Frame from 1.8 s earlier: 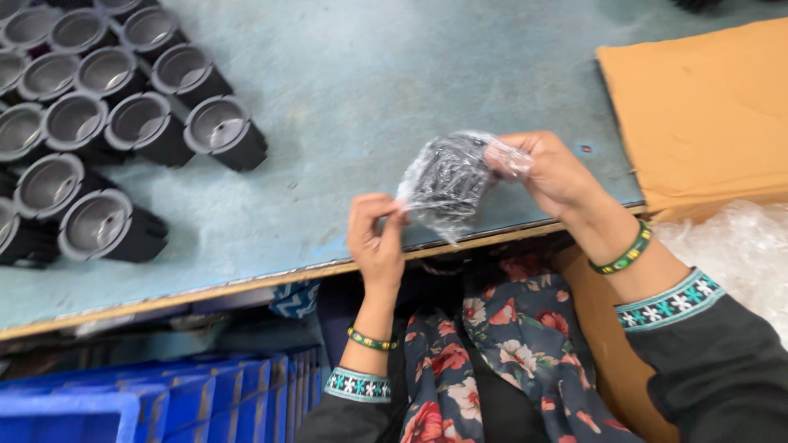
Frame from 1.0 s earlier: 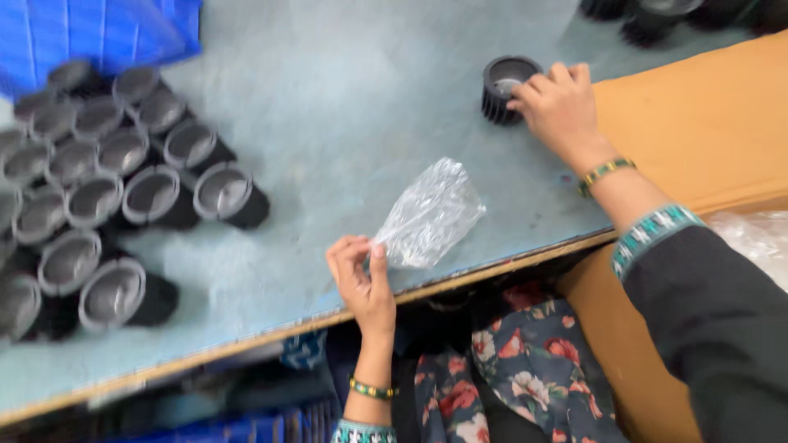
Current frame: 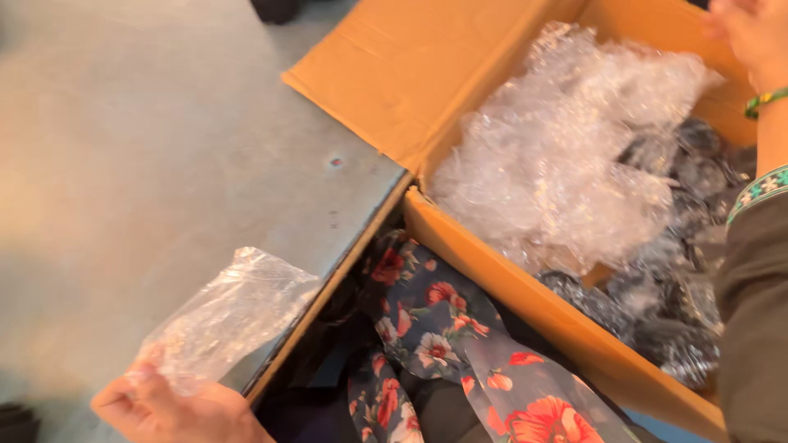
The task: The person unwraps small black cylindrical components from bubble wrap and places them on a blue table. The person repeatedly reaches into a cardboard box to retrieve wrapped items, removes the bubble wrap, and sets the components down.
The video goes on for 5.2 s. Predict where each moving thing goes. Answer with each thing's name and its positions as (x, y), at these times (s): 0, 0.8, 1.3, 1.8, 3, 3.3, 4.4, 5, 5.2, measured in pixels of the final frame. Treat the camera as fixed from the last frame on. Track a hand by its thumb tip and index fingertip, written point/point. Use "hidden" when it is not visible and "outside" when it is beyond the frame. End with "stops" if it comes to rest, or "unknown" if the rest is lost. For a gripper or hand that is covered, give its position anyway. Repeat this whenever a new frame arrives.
clear bubble wrap pouch: (228, 317) (275, 309) (274, 321) (258, 304) (310, 352) (304, 348) (301, 351) (306, 344) (309, 345)
black cylindrical component: hidden hidden hidden (468, 91) (247, 290) (237, 297) (241, 286) (247, 280) (237, 295)
clear bubble wrap pouch: hidden hidden hidden (466, 88) (245, 288) (233, 295) (241, 286) (247, 280) (235, 293)
black cylindrical component: hidden hidden hidden (503, 103) (204, 224) stops
clear bubble wrap pouch: hidden hidden hidden (502, 101) (202, 221) stops
left hand: (136, 376)/(145, 379) (185, 316)/(186, 331) (194, 329)/(186, 335) (217, 329)/(218, 332) (291, 296)/(201, 295) (285, 298)/(191, 300) (282, 295)/(194, 291) (288, 290)/(201, 287) (291, 294)/(204, 290)

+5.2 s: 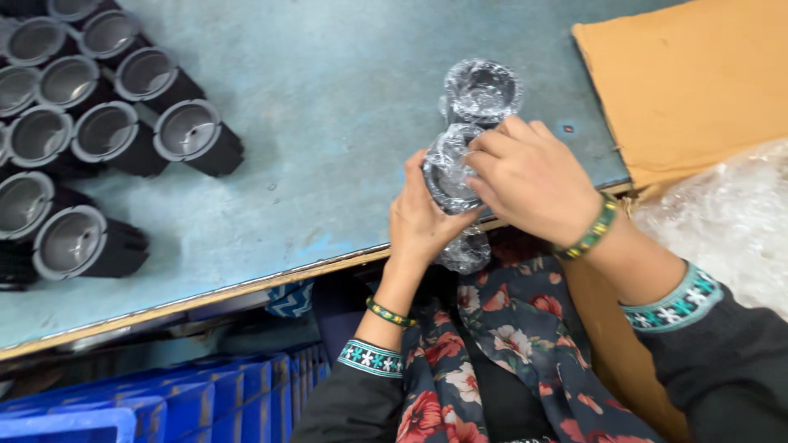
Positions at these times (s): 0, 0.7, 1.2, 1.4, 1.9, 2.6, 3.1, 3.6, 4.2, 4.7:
black cylindrical component: (458, 169) (460, 173) (455, 173) (461, 174) (453, 176) (466, 181) (471, 182) (475, 182) (482, 174) (594, 87)
clear bubble wrap pouch: (458, 166) (463, 170) (458, 173) (460, 177) (451, 176) (487, 184) (479, 186) (475, 181) (488, 167) (465, 163)
left hand: (484, 201)/(428, 148) (481, 209)/(438, 152) (479, 205)/(432, 152) (475, 206)/(429, 152) (479, 206)/(432, 156) (483, 213)/(434, 154) (487, 214)/(441, 151) (478, 205)/(444, 152) (451, 201)/(436, 170) (367, 183)/(373, 184)
right hand: (471, 188)/(471, 167) (473, 169)/(480, 167) (497, 182)/(474, 176) (458, 218)/(450, 208) (447, 204)/(444, 177) (563, 207)/(572, 199) (518, 196)/(496, 186) (467, 234)/(465, 207) (518, 151)/(499, 149) (650, 66)/(617, 60)

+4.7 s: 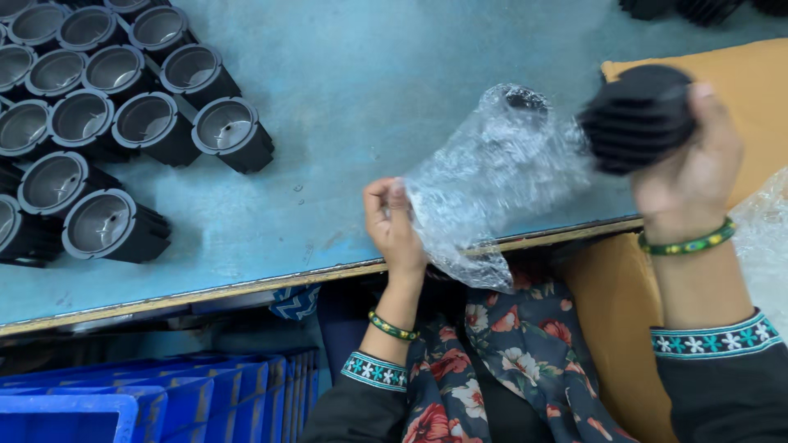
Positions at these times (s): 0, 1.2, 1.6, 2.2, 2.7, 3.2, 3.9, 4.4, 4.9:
clear bubble wrap pouch: (474, 262) (501, 262) (513, 257) (506, 261) (504, 261) (504, 261) (506, 260) (508, 264) (507, 267)
black cylindrical component: (638, 119) (596, 96) stops
clear bubble wrap pouch: (499, 178) (457, 272) (474, 281) (466, 284) (464, 286) (463, 286) (465, 284) stops
black cylindrical component: (515, 113) (519, 136) (485, 165) (495, 190) (489, 187) (490, 189) (486, 185) (489, 187) (496, 189)
clear bubble wrap pouch: (515, 111) (517, 135) (483, 161) (496, 187) (490, 184) (491, 189) (494, 187) (503, 188) (503, 184)
left hand: (401, 186)/(406, 189) (446, 198)/(431, 188) (504, 211)/(448, 139) (497, 221)/(475, 163) (497, 219)/(462, 161) (497, 218)/(460, 162) (501, 216)/(463, 161) (499, 218)/(460, 163) (493, 217)/(467, 158)
right hand: (697, 105)/(664, 95) (522, 164)/(518, 142) (506, 203)/(488, 188) (489, 211)/(491, 195) (497, 204)/(506, 201) (506, 218)/(508, 212) (520, 187)/(536, 178) (545, 193)/(540, 185) (496, 226)/(503, 208)

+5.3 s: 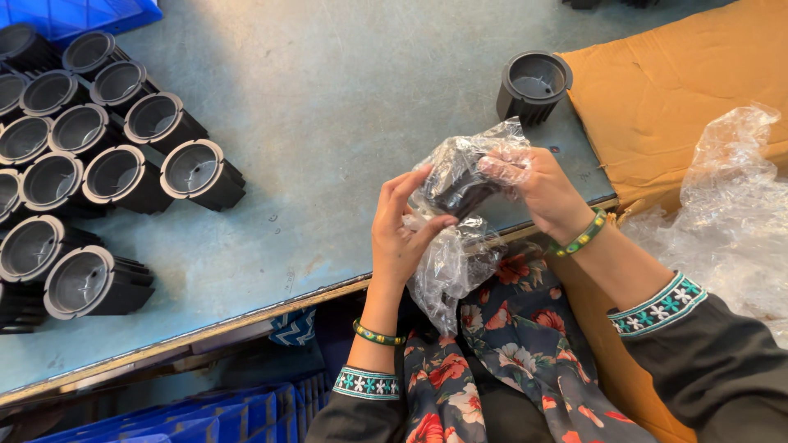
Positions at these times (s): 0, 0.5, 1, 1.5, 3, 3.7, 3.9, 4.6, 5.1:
clear bubble wrap pouch: (478, 250) (476, 237) (455, 220) (457, 238) hidden hidden hidden hidden hidden
black cylindrical component: (533, 87) (533, 87) (533, 87) (525, 9) outside stops
clear bubble wrap pouch: (438, 281) (429, 265) (417, 262) (427, 267) hidden hidden hidden hidden hidden
black cylindrical component: (461, 180) (480, 170) (525, 144) (521, 66) (551, 49) stops
clear bubble wrap pouch: (470, 167) (451, 164) (418, 158) (437, 174) hidden hidden hidden hidden hidden
left hand: (457, 219)/(426, 169) (384, 198)/(381, 197) (347, 201)/(347, 199) (369, 199)/(368, 197) (483, 196)/(481, 176) (482, 175)/(481, 165) (484, 177)/(484, 168) (494, 196)/(494, 186) (495, 198)/(495, 190)
right hand: (487, 165)/(480, 170) (516, 149)/(510, 159) (511, 171)/(523, 161) (510, 82)/(508, 46) (628, 260)/(669, 216) (614, 264)/(628, 237) (643, 265)/(649, 231) outside outside

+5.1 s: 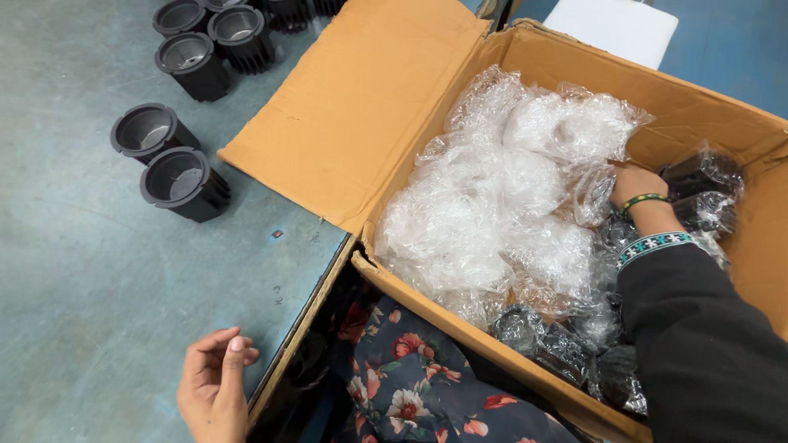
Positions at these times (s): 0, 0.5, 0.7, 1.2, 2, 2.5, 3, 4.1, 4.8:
black cylindrical component: (609, 191) (690, 100) (586, 66) (190, 358) (190, 347) (175, 383) (199, 380) (194, 396) (199, 367)
clear bubble wrap pouch: (603, 191) (686, 101) (585, 64) (190, 358) (179, 361) (180, 382) (166, 365) (180, 388) (181, 357)
left hand: (236, 342)/(233, 333) (238, 343)/(234, 334) (244, 341)/(235, 330) (248, 351)/(136, 341) (236, 344)/(148, 349) (229, 377)/(121, 388) (243, 380)/(122, 403) (235, 387)/(109, 417) (234, 386)/(108, 409)
right hand: (612, 185)/(609, 166) (712, 88)/(709, 75) (612, 53)/(607, 46) (178, 334)/(145, 334) outside (196, 372)/(197, 378) (171, 393)/(114, 334) outside/(151, 434) (197, 367)/(199, 358)

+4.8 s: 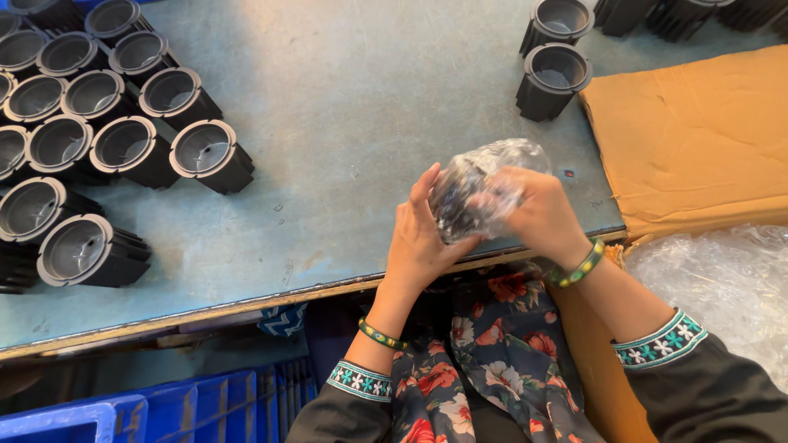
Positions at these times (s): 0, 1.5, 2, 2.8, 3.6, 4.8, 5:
black cylindrical component: (558, 23) (558, 23) outside outside hidden hidden hidden
black cylindrical component: (553, 80) (553, 80) outside outside hidden hidden hidden
black cylindrical component: (468, 199) (539, 92) (542, 22) outside stops
clear bubble wrap pouch: (486, 185) (450, 164) (455, 160) (464, 157) (464, 154) (440, 289) (441, 291)
bubble-wrapped black cylindrical component: hidden hidden hidden hidden outside (463, 198) (435, 194)
left hand: (481, 236)/(435, 168) (396, 201)/(394, 191) (400, 197)/(395, 188) (408, 192)/(408, 180) (408, 194)/(409, 190) (476, 244)/(440, 168) (454, 219)/(428, 162)
right hand: (483, 200)/(482, 196) (525, 120)/(540, 93) (529, 37)/(523, 9) (535, 102)/(524, 72) outside (455, 204)/(467, 144) (428, 206)/(429, 147)

